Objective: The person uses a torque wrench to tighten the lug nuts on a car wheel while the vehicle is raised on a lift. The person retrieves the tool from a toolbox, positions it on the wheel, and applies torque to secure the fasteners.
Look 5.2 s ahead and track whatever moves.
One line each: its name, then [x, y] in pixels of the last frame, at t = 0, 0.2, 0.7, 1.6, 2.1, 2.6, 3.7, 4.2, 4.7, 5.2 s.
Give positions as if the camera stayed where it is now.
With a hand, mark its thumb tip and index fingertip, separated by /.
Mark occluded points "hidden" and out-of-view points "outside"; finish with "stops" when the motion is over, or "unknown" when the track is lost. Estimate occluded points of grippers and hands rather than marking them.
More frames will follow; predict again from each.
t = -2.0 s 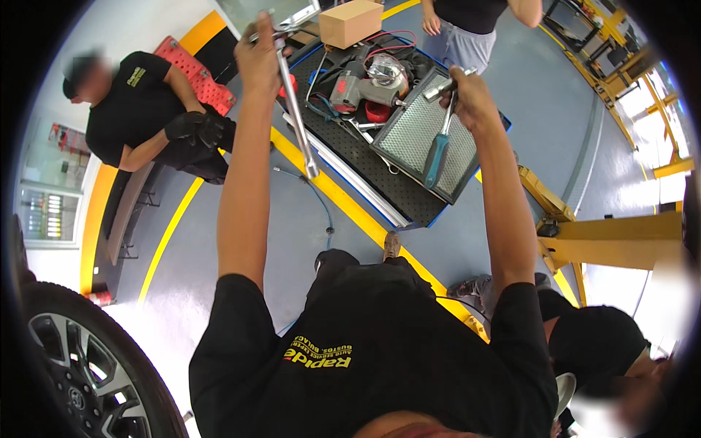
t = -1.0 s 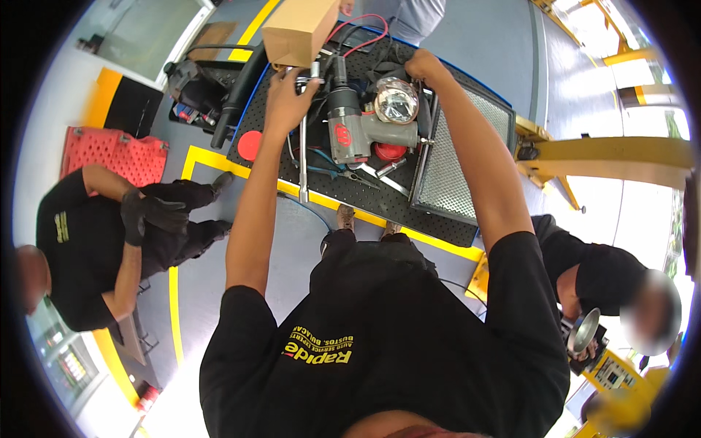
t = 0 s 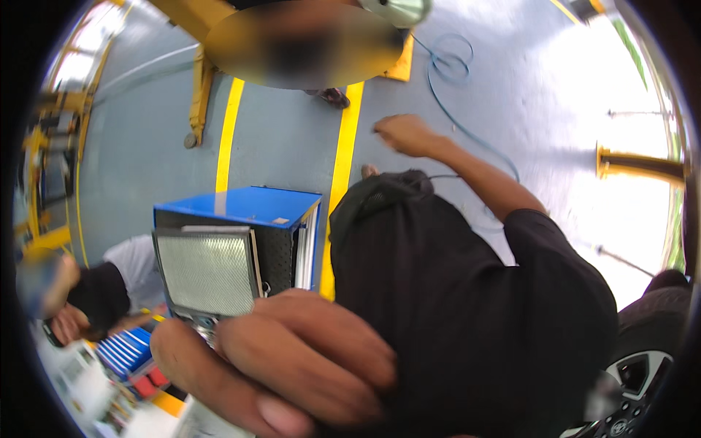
blue air hose: [447, 71] [447, 71] [447, 71] [447, 71] [447, 71] [447, 71] outside hidden hidden hidden
left hand: outside/[280, 425] [603, 110]/[572, 123] [405, 5]/[375, 39] unknown
right hand: [384, 139]/[377, 135] [462, 160]/[461, 160] [418, 233]/[413, 237] [323, 124]/[323, 128] [270, 118]/[269, 122] [254, 8]/[251, 11] outside outside outside unknown

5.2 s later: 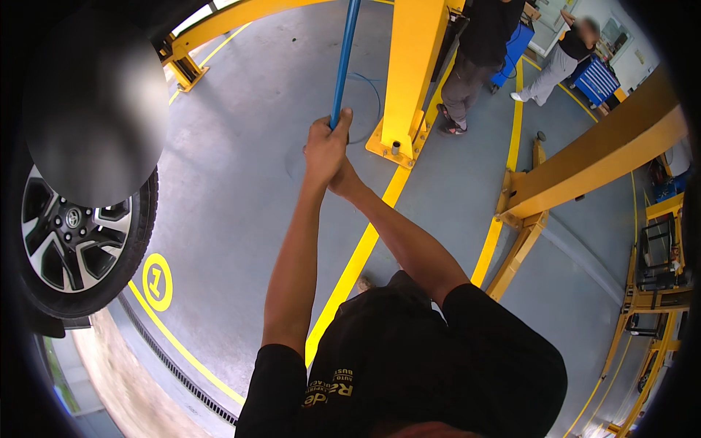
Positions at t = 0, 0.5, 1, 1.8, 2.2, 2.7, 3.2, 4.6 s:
blue air hose: [335, 115] [329, 93] [355, 90] [253, 126] outside outside outside hidden
left hand: [346, 108]/[340, 138] [342, 78]/[331, 113] [351, 77]/[342, 108] [270, 115]/[266, 149] unknown
right hand: [311, 151]/[309, 159] [304, 147]/[314, 159] [310, 154]/[314, 150] [271, 244]/[270, 216] [470, 264]/[472, 258] [497, 421]/[494, 422] [548, 344]/[547, 341] unknown

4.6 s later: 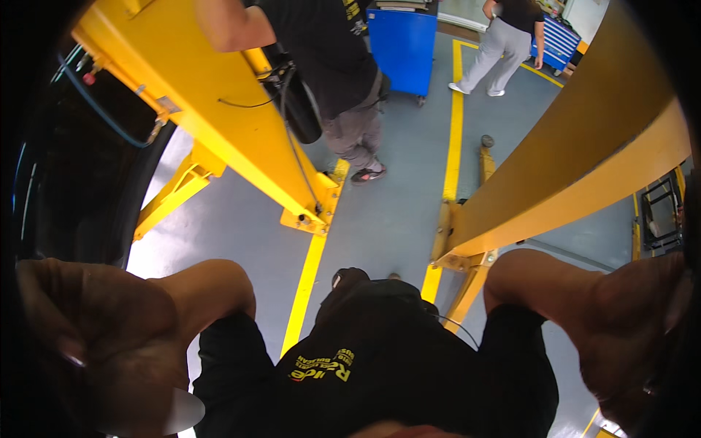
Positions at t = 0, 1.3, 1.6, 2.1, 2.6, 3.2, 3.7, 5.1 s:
blue rolling tool cart: [403, 49] [403, 49] [403, 49] [403, 49] [403, 22] [403, 15] [404, 12] outside
left hand: [104, 408]/[79, 394] [429, 2]/[433, 11] outside outside outside outside/[363, 7] [372, 2]/[374, 10] outside/[333, 5]

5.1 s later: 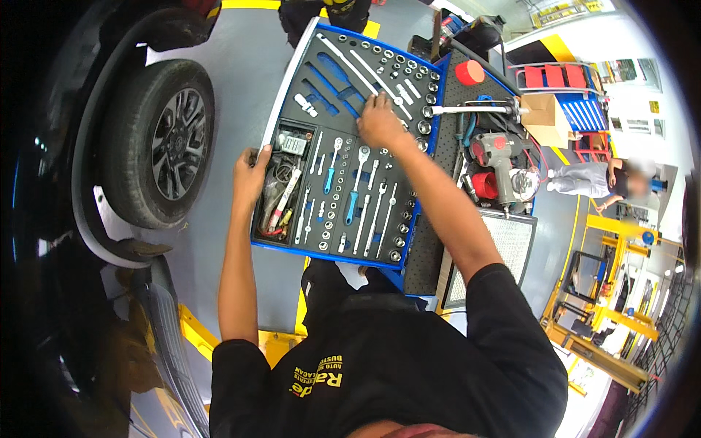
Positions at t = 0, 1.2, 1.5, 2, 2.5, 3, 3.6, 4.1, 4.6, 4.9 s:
blue socket-set drawer: [345, 148] [350, 145] [346, 146] [345, 147] [342, 148] [340, 160] [332, 154] [331, 143] [345, 161] [345, 161]
chrome socket: hidden [412, 53] [432, 71] [443, 92] [462, 123] [511, 205] [499, 243] [479, 260] hidden hidden
chrome extension bar: [518, 190] [518, 190] [518, 190] [518, 190] [518, 190] [518, 190] [518, 190] [518, 190] [518, 190] [537, 179]
left hand: [267, 146]/[262, 159] [263, 147]/[257, 159] [264, 146]/[257, 159] [263, 146]/[256, 159] [262, 147]/[253, 158] [264, 145]/[253, 150] [257, 144]/[250, 145] [259, 151]/[251, 145] [543, 203]/[543, 191] [520, 180]/[519, 171]
right hand: [369, 117]/[374, 97] [418, 48]/[418, 49] [431, 56]/[430, 67] [446, 79]/[437, 96] [462, 122]/[457, 127] [524, 199]/[508, 187] [491, 235]/[491, 231] [475, 257]/[483, 246] [467, 274]/[484, 255] [519, 280]/[536, 273]

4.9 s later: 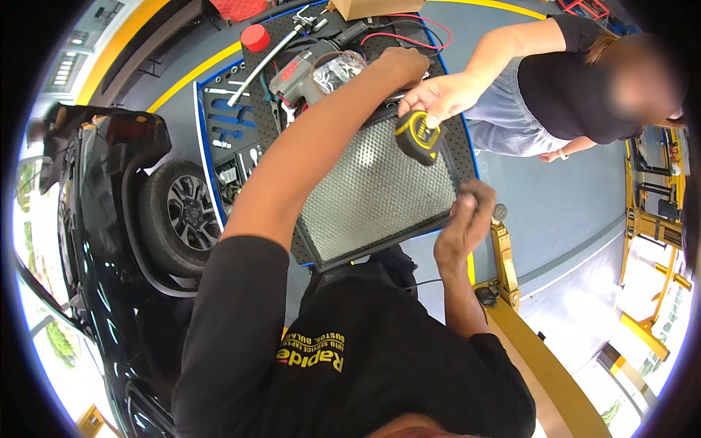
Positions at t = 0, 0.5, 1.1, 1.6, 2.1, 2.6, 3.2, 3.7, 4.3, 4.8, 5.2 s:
chrome socket: hidden hidden [434, 182] [388, 197] [345, 212] [306, 343] [343, 382] [370, 349] [595, 176] [606, 55] [590, 36]
chrome extension bar: [406, 57] [401, 10] [385, 205] [406, 244] [332, 239] [318, 357] [355, 388] [383, 368] [589, 211] [610, 73] [588, 36]
left hand: [414, 76]/[412, 68] [408, 37]/[387, 38] [398, 209]/[391, 196] [437, 254]/[434, 231] [344, 239]/[334, 225] [310, 360]/[324, 344] [355, 395]/[346, 374] [381, 361]/[371, 338] [596, 178]/[593, 176] [607, 50]/[606, 61] [593, 39]/[588, 39]
right hand: [437, 198]/[462, 178] [454, 136]/[480, 122] [408, 176]/[411, 174] [431, 209]/[450, 217] [536, 160]/[528, 107] [323, 342]/[294, 336] outside [565, 425]/[570, 426] [634, 239]/[631, 233] [640, 141]/[638, 139] [639, 119]/[637, 120]

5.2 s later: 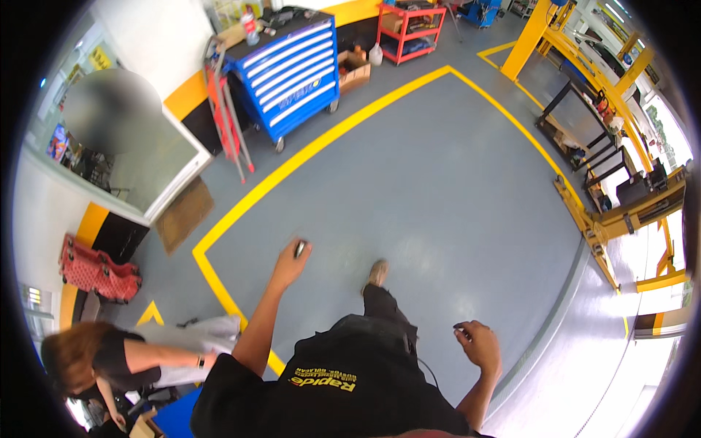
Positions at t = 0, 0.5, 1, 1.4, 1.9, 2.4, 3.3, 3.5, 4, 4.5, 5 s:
chrome socket: [301, 245] [347, 108] [370, 54] [395, 28] outside hidden hidden hidden outside hidden hidden
chrome extension bar: [297, 253] [345, 118] [371, 62] [402, 33] [409, 4] [411, 10] [408, 3] [409, 3] [407, 1] [415, 0] outside
chrome torque wrench: hidden hidden hidden hidden hidden [412, 2] [412, 2] [412, 2] [414, 3] outside outside
left hand: [308, 247]/[305, 249] [322, 226]/[323, 235] [375, 51]/[373, 59] [394, 25]/[394, 28] outside [399, 3]/[400, 7] outside outside outside outside/[406, 1] outside
right hand: [459, 332]/[460, 327] [467, 97]/[467, 98] [480, 46]/[479, 48] [469, 13]/[468, 15] outside [418, 2]/[419, 5] [418, 4]/[418, 3] [419, 4]/[418, 3] [423, 6]/[420, 5] outside outside

